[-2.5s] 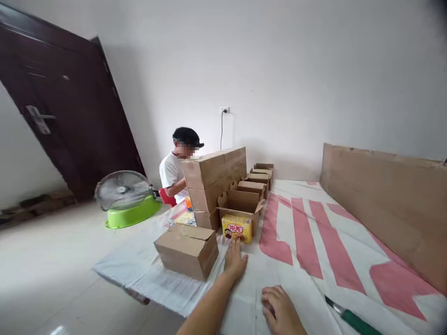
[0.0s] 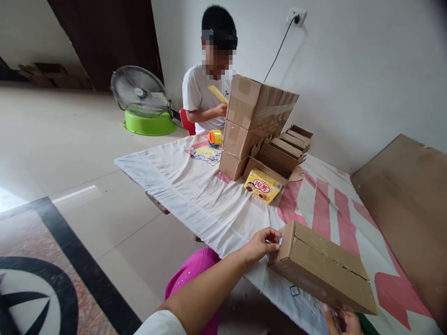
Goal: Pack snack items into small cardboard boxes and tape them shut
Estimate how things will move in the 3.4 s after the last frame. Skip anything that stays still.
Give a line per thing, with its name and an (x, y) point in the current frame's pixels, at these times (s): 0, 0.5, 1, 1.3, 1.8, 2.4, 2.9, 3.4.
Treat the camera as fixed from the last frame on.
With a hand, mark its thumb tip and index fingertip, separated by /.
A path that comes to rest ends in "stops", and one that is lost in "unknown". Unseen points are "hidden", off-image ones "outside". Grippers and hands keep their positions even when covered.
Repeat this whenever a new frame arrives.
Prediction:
left hand: (284, 250)/(280, 238) (282, 247)/(277, 241) (274, 240)/(280, 240) (275, 241)/(280, 240) (275, 241)/(280, 240) (275, 240)/(281, 239) (277, 238)/(281, 236) (277, 236)/(281, 236)

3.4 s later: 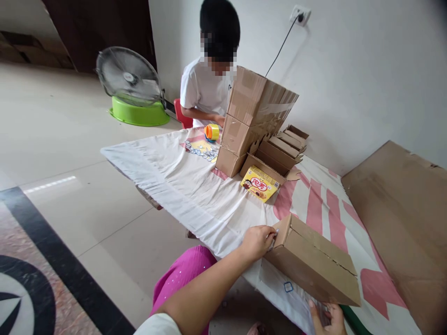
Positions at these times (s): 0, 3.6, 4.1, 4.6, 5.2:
small white and blue sticker: (275, 234) (273, 235) (271, 238) (295, 275) outside
left hand: (273, 235)/(277, 234) (270, 237)/(273, 236) (270, 240)/(269, 237) (269, 238)/(262, 240) outside

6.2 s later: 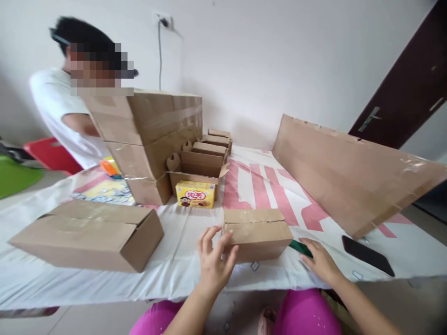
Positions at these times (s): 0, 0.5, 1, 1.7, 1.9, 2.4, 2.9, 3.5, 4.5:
small cardboard box with notched flaps: (256, 234) (255, 233) (252, 236) (257, 233) (258, 233) (256, 238) (260, 229) (264, 239) (228, 221)
green utility knife: (300, 248) (285, 212) (244, 219) (308, 213) (304, 241) (306, 245) (308, 250) stops
blue snack bag: hidden hidden hidden hidden (250, 231) (250, 231) (250, 231) (250, 231) (321, 206)
left hand: (230, 244)/(230, 236) (234, 245)/(233, 235) (234, 245)/(234, 238) (232, 241)/(228, 225) (232, 242)/(236, 236) (227, 250)/(235, 247) (239, 254)/(243, 255) (231, 236)/(225, 223) (188, 220)/(189, 210)
right hand: (304, 252)/(300, 240) (293, 216)/(283, 209) (251, 218)/(253, 219) (312, 216)/(306, 213) (304, 237)/(299, 231) (273, 239)/(264, 227) (266, 235)/(269, 209) (270, 236)/(272, 211) (314, 213)/(299, 211)

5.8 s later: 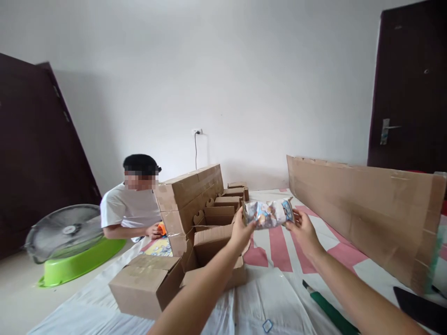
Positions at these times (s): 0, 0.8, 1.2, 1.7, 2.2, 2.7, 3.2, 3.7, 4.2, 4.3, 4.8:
small cardboard box with notched flaps: (213, 261) (213, 261) (213, 261) (211, 250) (215, 237) (216, 233) (218, 229) (224, 225) stops
blue snack bag: (269, 213) (247, 309) (225, 289) (214, 279) (217, 264) (217, 257) (218, 252) (222, 244) (219, 248) (219, 260) (219, 260)

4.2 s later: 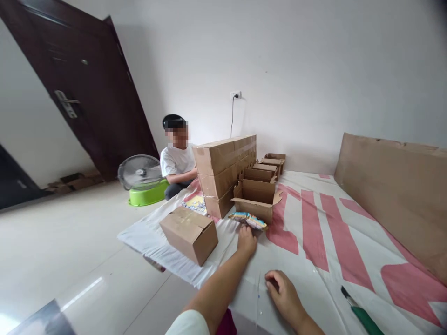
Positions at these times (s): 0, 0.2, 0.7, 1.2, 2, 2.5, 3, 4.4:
small taped cardboard box: (189, 234) (189, 234) (189, 234) (189, 234) (196, 235) (231, 256) (304, 273) (307, 264)
blue snack bag: (249, 221) (247, 231) (247, 231) (250, 230) (247, 225) stops
left hand: (254, 235)/(253, 229) (261, 257)/(259, 243) (247, 245)/(246, 252) (250, 219)/(249, 218) (197, 203)/(193, 199) (210, 230)/(209, 233) (268, 265)/(265, 251) (269, 286)/(270, 277)
right hand: (271, 282)/(267, 280) (268, 285)/(264, 279) (260, 303)/(257, 284) (266, 301)/(260, 286) (267, 295)/(263, 290) outside unknown

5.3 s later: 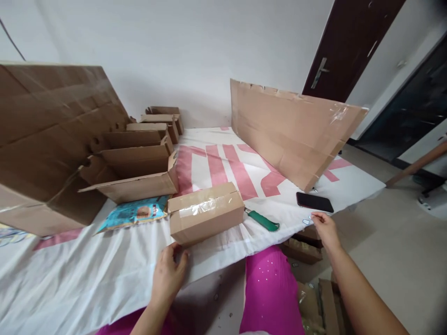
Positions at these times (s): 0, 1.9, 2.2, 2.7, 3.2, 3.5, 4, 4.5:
small taped cardboard box: (206, 213) (206, 213) (206, 213) (208, 221) (183, 235) (183, 235) (186, 232) (196, 226)
small white sticker: hidden hidden hidden (170, 230) (170, 230) (168, 230) (165, 230) (160, 266)
left hand: (186, 251)/(182, 246) (185, 251)/(182, 245) (183, 254)/(182, 242) (168, 255)/(171, 253) (172, 236)/(170, 229) (170, 237)/(169, 226) (166, 234)/(168, 226) (158, 266)/(159, 272)

